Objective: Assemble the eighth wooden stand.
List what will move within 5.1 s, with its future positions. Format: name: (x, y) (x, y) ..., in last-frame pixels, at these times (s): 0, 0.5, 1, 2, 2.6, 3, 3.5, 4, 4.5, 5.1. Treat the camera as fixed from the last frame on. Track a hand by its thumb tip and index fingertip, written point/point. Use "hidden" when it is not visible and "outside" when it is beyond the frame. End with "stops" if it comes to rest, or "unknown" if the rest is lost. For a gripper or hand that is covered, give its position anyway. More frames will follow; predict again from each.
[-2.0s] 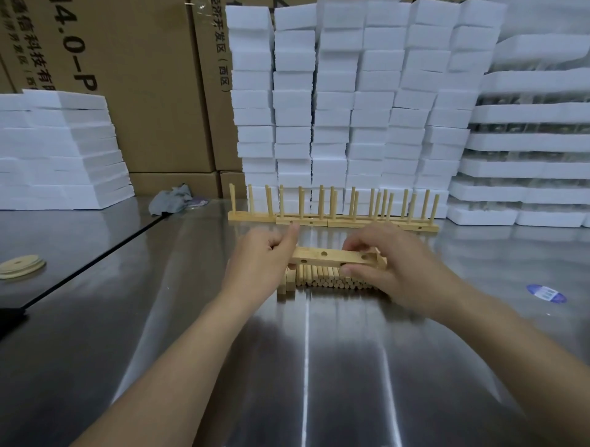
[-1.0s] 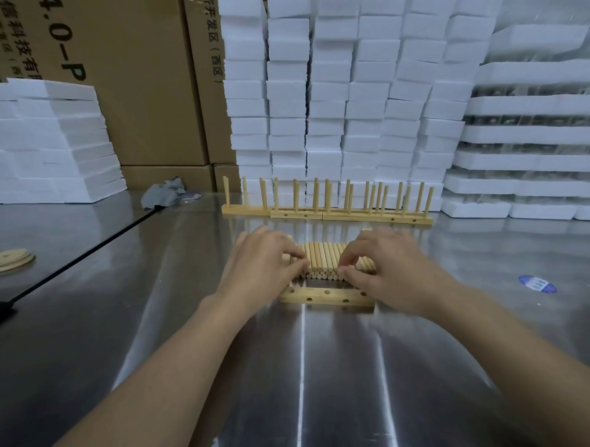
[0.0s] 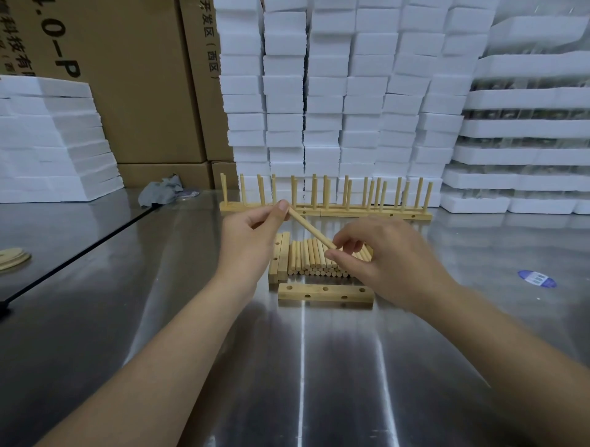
thin wooden dowel: (311, 228) (327, 227) (326, 231) (336, 234) (332, 226) (331, 227) (331, 227) (330, 228) (335, 234) (318, 243)
left hand: (281, 201)/(291, 206) (322, 226)/(325, 221) (325, 231)/(326, 228) (324, 238)/(325, 242) (299, 225)/(302, 220) (300, 230)/(301, 221) (299, 232)/(300, 221) (299, 231)/(299, 220) (304, 242)/(310, 232) (306, 218)/(307, 211)
right hand: (326, 250)/(331, 249) (321, 254)/(331, 259) (320, 259)/(333, 274) (349, 226)/(347, 227) (357, 235)/(361, 222) (355, 238)/(360, 224) (353, 238)/(361, 225) (357, 233)/(358, 225) (364, 238)/(364, 232) (326, 267)/(329, 262)

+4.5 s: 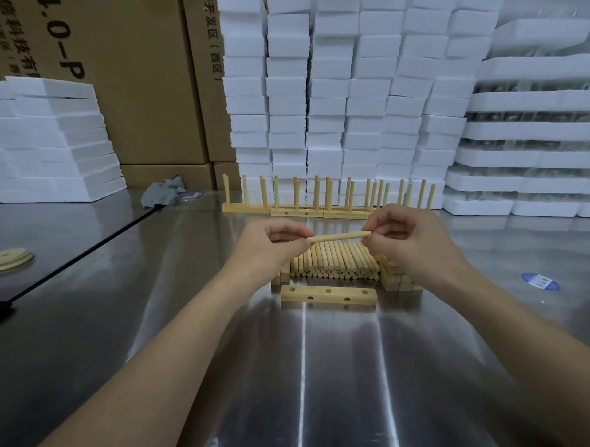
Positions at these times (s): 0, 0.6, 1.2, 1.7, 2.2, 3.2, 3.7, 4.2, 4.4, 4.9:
wooden base bar with holes: (328, 295) (328, 295) (328, 295) (328, 295) (328, 295) (334, 298) (338, 301) stops
thin wooden dowel: (338, 236) (321, 245) (321, 249) (291, 262) (293, 264) (301, 269) (306, 269) stops
left hand: (307, 244)/(313, 234) (309, 220)/(311, 213) (313, 224)/(313, 218) (291, 233)/(292, 229) (296, 242)/(296, 235) (306, 247)/(303, 248) (315, 257)/(311, 250) (313, 253)/(315, 247) (323, 258)/(314, 253) (316, 255)/(316, 252)
right hand: (367, 240)/(367, 234) (329, 269)/(332, 264) (324, 270)/(327, 282) (324, 267)/(332, 292) (322, 283)/(325, 287) (300, 285)/(301, 276) (299, 283)/(301, 284) (295, 283)/(310, 289) (291, 284)/(299, 291) (290, 284)/(309, 292)

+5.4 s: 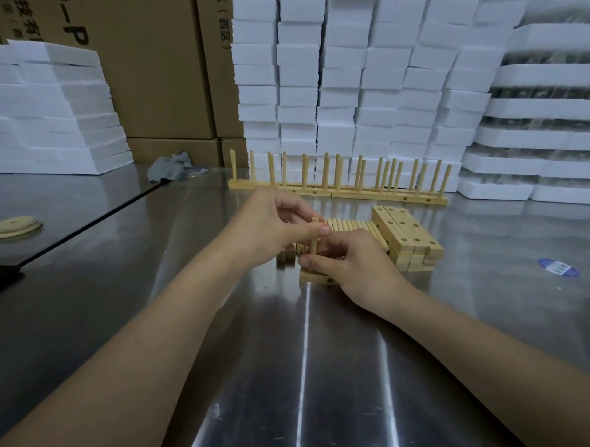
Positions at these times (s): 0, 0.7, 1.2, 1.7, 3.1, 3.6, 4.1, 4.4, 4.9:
wooden base bar with holes: (345, 278) (351, 281) (352, 279) (352, 279) (318, 275) stops
thin wooden dowel: (313, 245) (281, 243) stops
thin wooden dowel: hidden hidden hidden (323, 194) (325, 230) (323, 228) (317, 230) stops
left hand: (327, 229)/(321, 224) (290, 214)/(295, 206) (313, 246)/(321, 235) (291, 174)/(296, 169) (319, 208)/(319, 196) (317, 200)/(318, 196) (307, 191)/(314, 193) (306, 193)/(314, 195) (312, 195)/(315, 197)
right hand: (300, 258)/(306, 264) (327, 244)/(319, 224) (356, 229)/(348, 232) (344, 217)/(347, 200) (327, 239)/(330, 265) (321, 244)/(326, 259) (316, 268)/(327, 264) (315, 275)/(324, 266) (313, 266)/(322, 265)

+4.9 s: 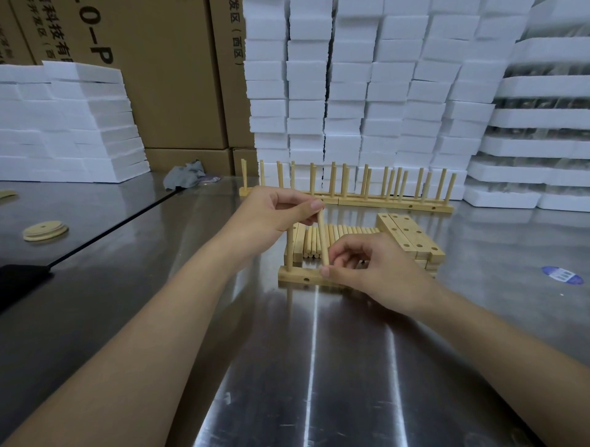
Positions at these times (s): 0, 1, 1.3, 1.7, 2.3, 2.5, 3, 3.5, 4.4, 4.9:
wooden base bar with holes: (324, 278) (323, 279) (322, 278) (322, 278) (321, 277) (321, 278) (322, 278) (323, 277) (337, 282) (340, 283)
thin wooden dowel: (289, 247) (289, 247) (289, 247) (289, 247) (289, 254) (288, 255) (288, 253) (288, 253) (301, 256) hidden
thin wooden dowel: (324, 238) (327, 249) (325, 249) (325, 249) (326, 249) (326, 250) (326, 249) (325, 251) (342, 251) (344, 255)
left hand: (317, 203)/(320, 205) (328, 223)/(331, 221) (326, 223)/(324, 228) (333, 216)/(326, 229) (333, 215)/(325, 219) (335, 216)/(326, 220) (338, 219)/(317, 220) (339, 220)/(324, 226) (339, 207)/(334, 232) (320, 220)/(330, 235)
right hand: (318, 269)/(327, 269) (327, 254)/(324, 265) (325, 255)/(316, 258) (321, 254)/(313, 252) (319, 243)/(319, 254) (315, 244)/(323, 255) (316, 247)/(316, 242) (317, 249)/(318, 248) (327, 245)/(327, 251) (344, 227)/(346, 247)

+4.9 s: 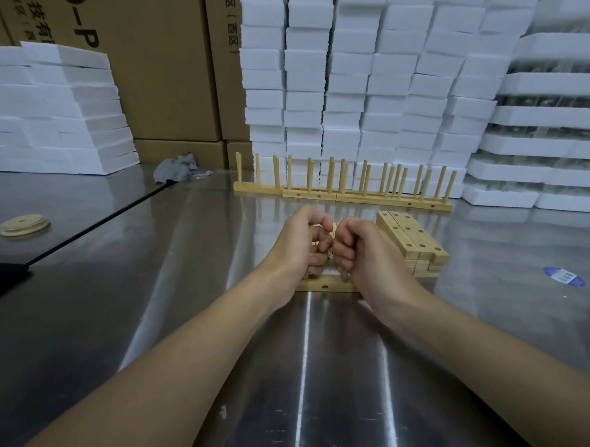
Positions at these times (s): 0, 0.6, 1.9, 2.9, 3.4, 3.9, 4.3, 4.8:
wooden base bar with holes: (340, 284) (341, 284) (340, 285) (358, 283) stops
thin wooden dowel: (346, 255) hidden hidden (363, 253) stops
thin wooden dowel: hidden hidden hidden hidden hidden (324, 202) (342, 195) (348, 195)
left hand: (322, 218)/(331, 234) (310, 220)/(321, 227) (315, 226)/(314, 240) (317, 224)/(322, 218) (329, 249)/(329, 234) (304, 198)/(305, 189) (303, 189)/(306, 182) (308, 188)/(316, 184)
right hand: (346, 226)/(349, 247) (347, 229)/(353, 250) (351, 229)/(355, 245) (416, 193)/(371, 214) (423, 201)/(382, 224) (407, 206)/(380, 223) (382, 205)/(375, 197) (386, 204)/(376, 194)

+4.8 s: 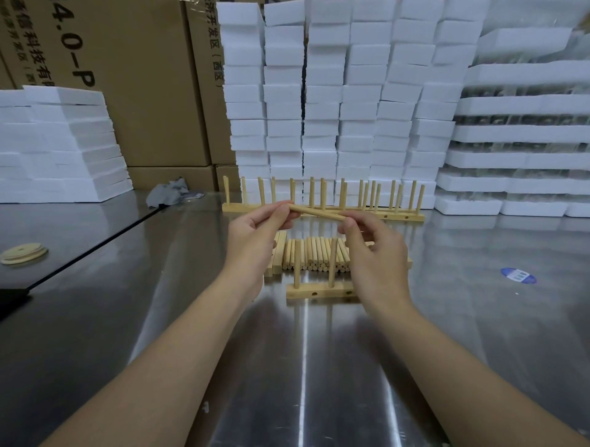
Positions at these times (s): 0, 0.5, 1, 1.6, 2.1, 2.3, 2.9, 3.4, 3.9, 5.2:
wooden base bar with holes: (330, 290) (330, 290) (308, 289) (292, 287) (292, 287) (292, 288) (303, 288) stops
thin wooden dowel: (332, 263) (332, 263) (309, 261) (291, 258) (291, 258) (292, 258) (304, 260) stops
thin wooden dowel: (317, 212) (348, 207) (336, 235) (326, 254) (327, 259) (326, 259) (338, 259) (341, 261) hidden hidden
left hand: (282, 208)/(290, 203) (312, 208)/(316, 202) (293, 212)/(308, 234) (271, 219)/(283, 234) (272, 220)/(284, 236) (271, 220)/(283, 236) (287, 225)/(297, 242) (288, 222)/(299, 241) (288, 223)/(298, 242) (287, 223)/(279, 250)
right hand: (350, 218)/(341, 210) (348, 213)/(341, 209) (332, 233)/(331, 231) (325, 252)/(323, 252) (326, 260)/(320, 262) (325, 261)/(321, 263) (341, 228)/(322, 239) (344, 239)/(335, 253) (340, 239)/(338, 249) (339, 223)/(326, 217)

